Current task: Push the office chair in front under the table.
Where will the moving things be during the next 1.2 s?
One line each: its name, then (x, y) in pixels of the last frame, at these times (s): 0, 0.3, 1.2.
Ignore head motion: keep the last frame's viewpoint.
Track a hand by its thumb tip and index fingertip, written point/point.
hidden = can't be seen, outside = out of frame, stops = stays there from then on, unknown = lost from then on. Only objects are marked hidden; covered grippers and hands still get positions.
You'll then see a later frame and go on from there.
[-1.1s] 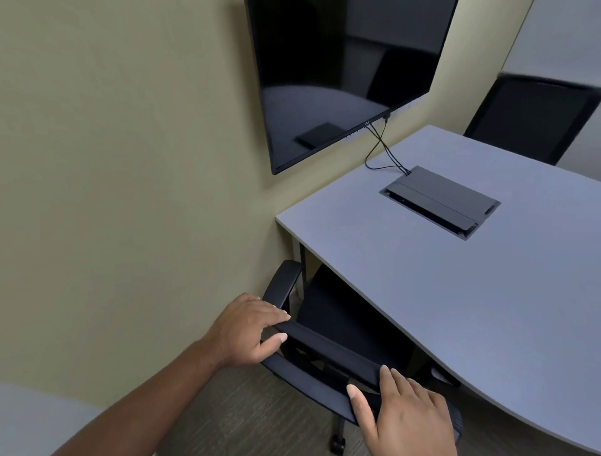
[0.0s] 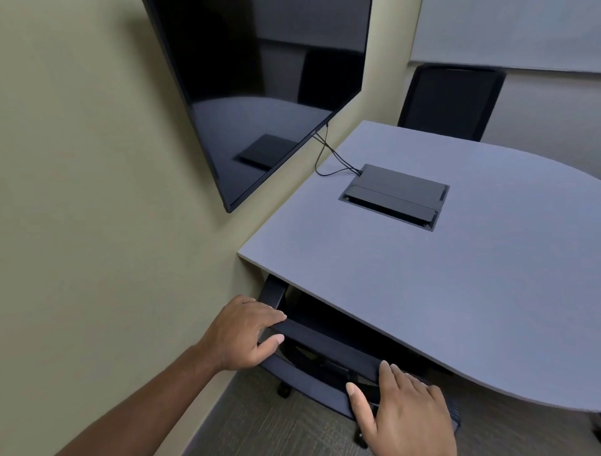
black wheeled office chair: (329, 359) (317, 342) (309, 330)
left hand: (279, 334)/(283, 318) (285, 309)/(288, 296) (289, 281)/(288, 275)
right hand: (355, 386)/(387, 384) (354, 351)/(384, 357) (346, 318)/(373, 338)

